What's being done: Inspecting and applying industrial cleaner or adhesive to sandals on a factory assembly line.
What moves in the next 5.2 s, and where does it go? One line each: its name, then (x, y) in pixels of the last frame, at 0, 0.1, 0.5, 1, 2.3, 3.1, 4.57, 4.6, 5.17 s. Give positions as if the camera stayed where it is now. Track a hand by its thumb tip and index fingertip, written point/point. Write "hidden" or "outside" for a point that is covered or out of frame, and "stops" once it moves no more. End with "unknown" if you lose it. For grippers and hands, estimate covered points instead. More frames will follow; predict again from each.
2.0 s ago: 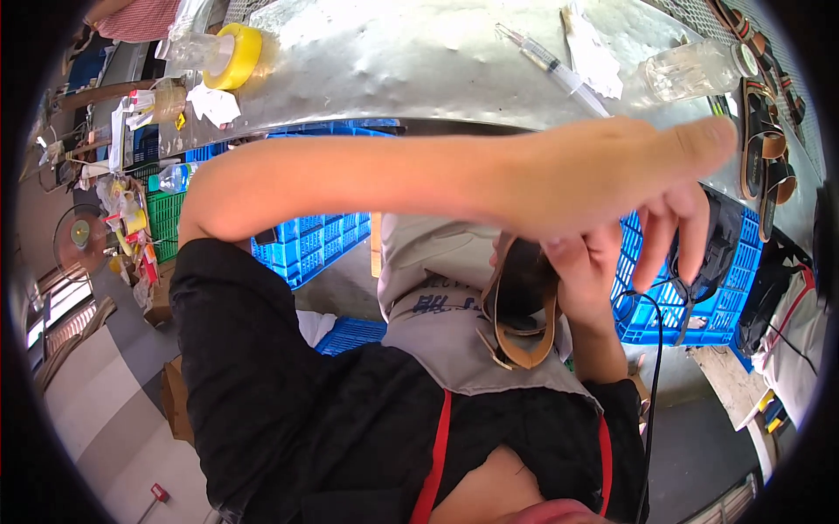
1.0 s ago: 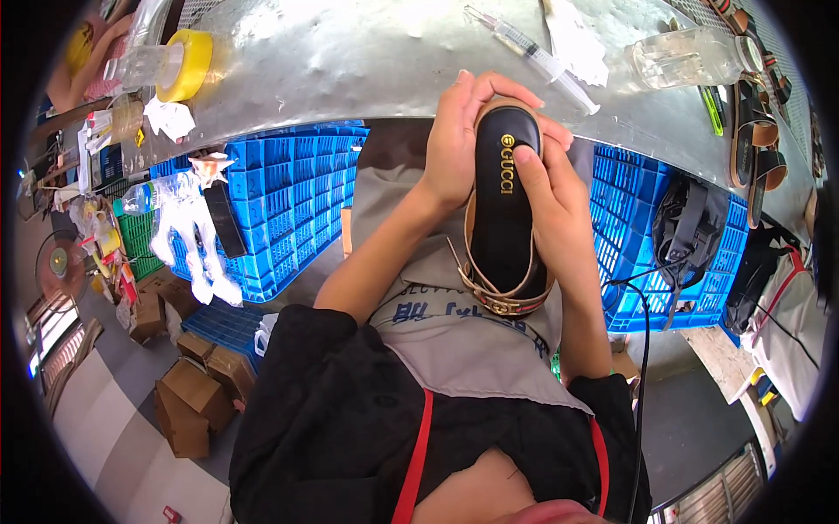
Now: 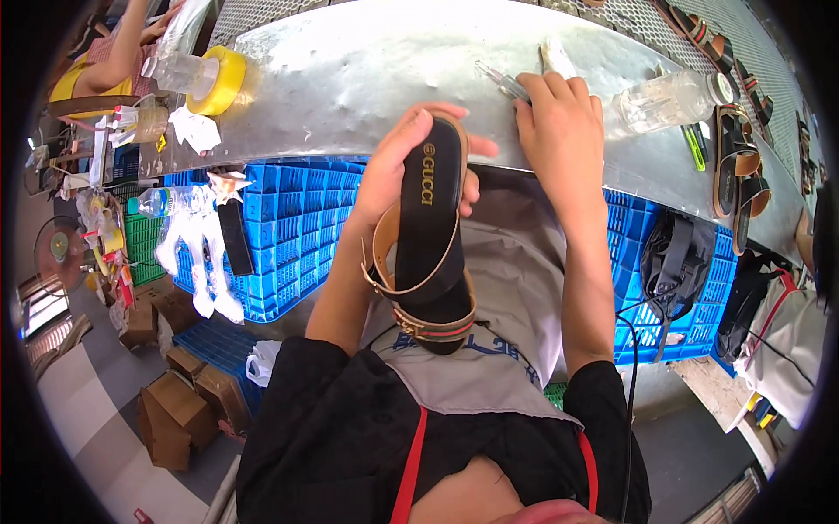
black sandal with striped strap and gold buckle: (427, 236) (429, 244) (433, 242) (474, 256) (434, 261) (454, 257) (387, 174) (389, 175) (380, 178)
clear plastic syringe: (511, 86) (515, 90) (593, 131) (541, 115) (449, 139) (509, 83) stops
crumpled stained beige rag: hidden hidden hidden hidden (548, 5) (474, 62) (486, 56) (488, 55) (506, 47)
left hand: (415, 110)/(455, 109) (427, 124)/(466, 124) (431, 127)/(467, 127) (529, 185)/(543, 161) (472, 180)/(480, 171) (491, 159)/(501, 142) (456, 89)/(462, 48) (462, 90)/(471, 49) (477, 90)/(501, 58)
right hand: (527, 104)/(529, 89) (532, 110)/(534, 92) (596, 146)/(607, 122) (542, 151)/(571, 124) (598, 44)/(608, 37) (495, 103)/(507, 93) (502, 95)/(517, 87) stops

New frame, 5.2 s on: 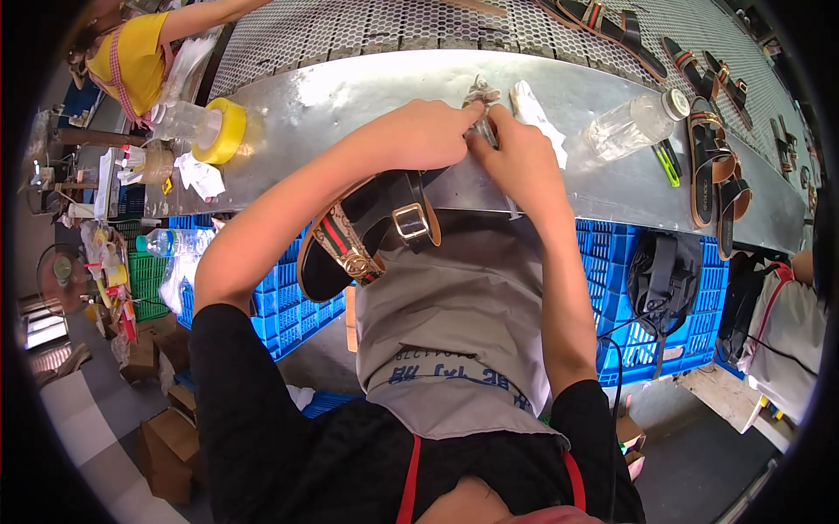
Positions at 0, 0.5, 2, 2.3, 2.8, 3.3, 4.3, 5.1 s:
black sandal with striped strap and gold buckle: (374, 225) (375, 236) (371, 397) stops
clear plastic syringe: (486, 128) (519, 183) (489, 370) (490, 370) (496, 373) (494, 370) (495, 380) (495, 383)
crumpled stained beige rag: (481, 97) (468, 108) hidden hidden hidden hidden hidden hidden
left hand: (457, 140)/(479, 106) (442, 155)/(455, 104) (450, 367)/(456, 356) (454, 368)/(459, 359) (459, 369)/(459, 363) (456, 371)/(458, 364) stops
right hand: (479, 139)/(492, 128) (507, 197)/(524, 194) (507, 405)/(504, 369) (507, 405)/(502, 371) (517, 405)/(506, 373) (522, 400)/(505, 369) (515, 415)/(505, 378) (514, 420)/(506, 380)

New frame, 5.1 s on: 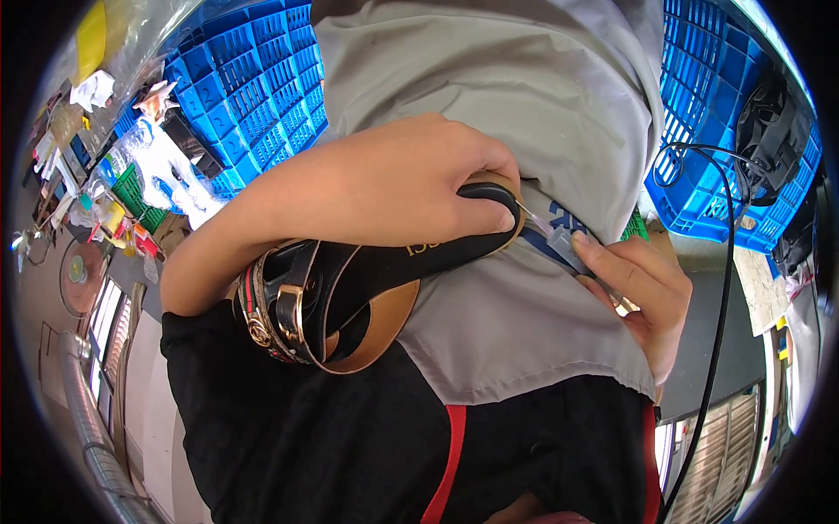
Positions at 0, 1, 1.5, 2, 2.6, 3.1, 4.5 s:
black sandal with striped strap and gold buckle: (367, 275) (369, 273) (368, 271) (381, 209) (404, 32) (526, 52) hidden
clear plastic syringe: (566, 246) (568, 249) (564, 250) (601, 240) hidden hidden hidden
left hand: (495, 220)/(499, 197) (496, 219)/(502, 195) (490, 219)/(496, 195) (484, 154)/(501, 123) unknown
right hand: (580, 290)/(581, 236) (582, 290)/(584, 240) (582, 290)/(582, 242) (602, 262)/(611, 217) unknown

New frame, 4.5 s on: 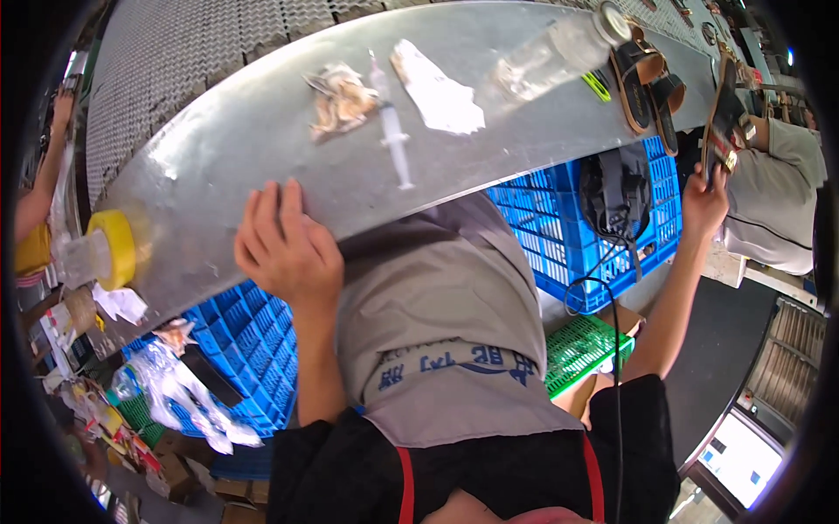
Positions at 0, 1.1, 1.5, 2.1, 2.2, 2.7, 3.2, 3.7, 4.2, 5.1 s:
black sandal with striped strap and gold buckle: (725, 121) (679, 97) stops
black sandal with striped strap and gold buckle: outside outside outside outside outside outside outside outside (360, 175) (446, 246)
left hand: (300, 221)/(291, 182) (267, 237)/(255, 201) (254, 236)/(236, 202) (252, 236)/(232, 205) (253, 235)/(232, 204) (267, 238)/(256, 198) (295, 175)/(297, 152) outside (275, 216)/(266, 174) (278, 143)/(474, 126)
right hand: (718, 172)/(716, 167) (616, 214)/(603, 236) (622, 220)/(609, 229) (624, 232)/(614, 238) (625, 235)/(617, 242) (552, 340)/(548, 343) (467, 232)/(468, 207) (459, 154)/(458, 137) (473, 294)/(423, 184) (466, 326)/(457, 270)

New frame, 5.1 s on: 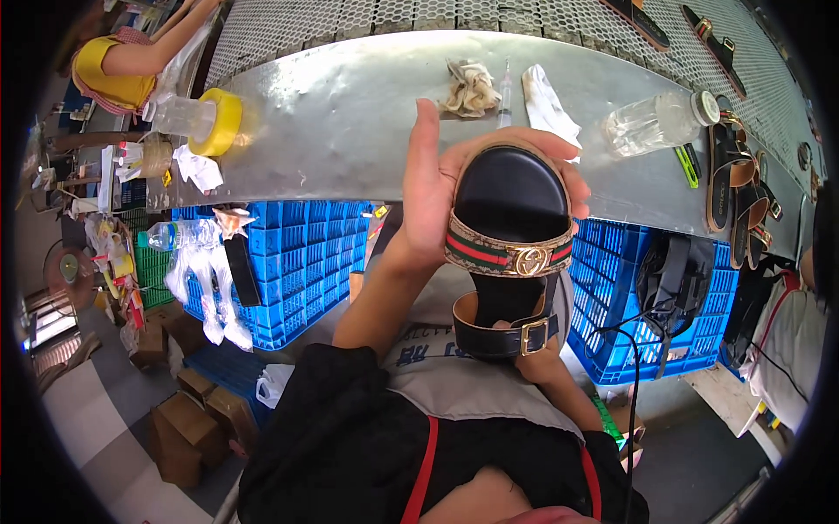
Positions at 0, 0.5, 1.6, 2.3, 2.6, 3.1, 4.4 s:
black sandal with striped strap and gold buckle: (509, 249) (499, 253) (487, 252) (488, 144) (485, 156) (476, 234) (549, 318)
left hand: (414, 95)/(569, 150) (421, 108)/(541, 163) (474, 168)/(528, 153) (398, 6)/outside (405, 15)/(458, 6) (267, 140)/(287, 160) (547, 255)/(563, 238)
right hand: (491, 332)/(507, 280) (494, 326)/(502, 289) (487, 331)/(505, 274) (522, 296)/(524, 151) (530, 307)/(518, 151) (607, 224)/(596, 191) (579, 251)/(570, 244)

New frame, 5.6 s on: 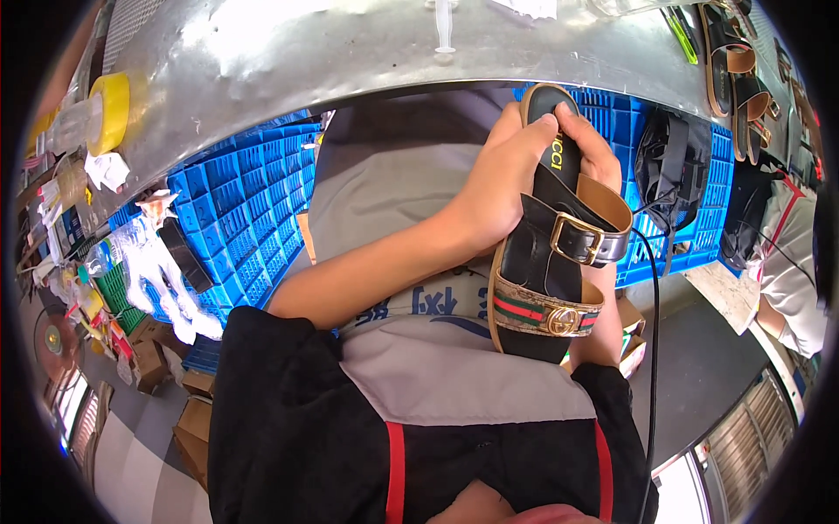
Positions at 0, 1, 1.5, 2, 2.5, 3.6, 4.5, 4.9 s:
black sandal with striped strap and gold buckle: (551, 229) hidden hidden (564, 434) hidden hidden hidden hidden
left hand: (549, 118)/(561, 115) (642, 107)/(662, 84) (652, 117)/(667, 94) (539, 58)/(518, 61) unknown
right hand: (564, 116)/(546, 120) (657, 144)/(638, 94) (630, 187)/(628, 139) (569, 161)/(518, 107) (525, 136)/(478, 151) (518, 36)/outside (429, 116)/(433, 30) (408, 141)/(405, 63)

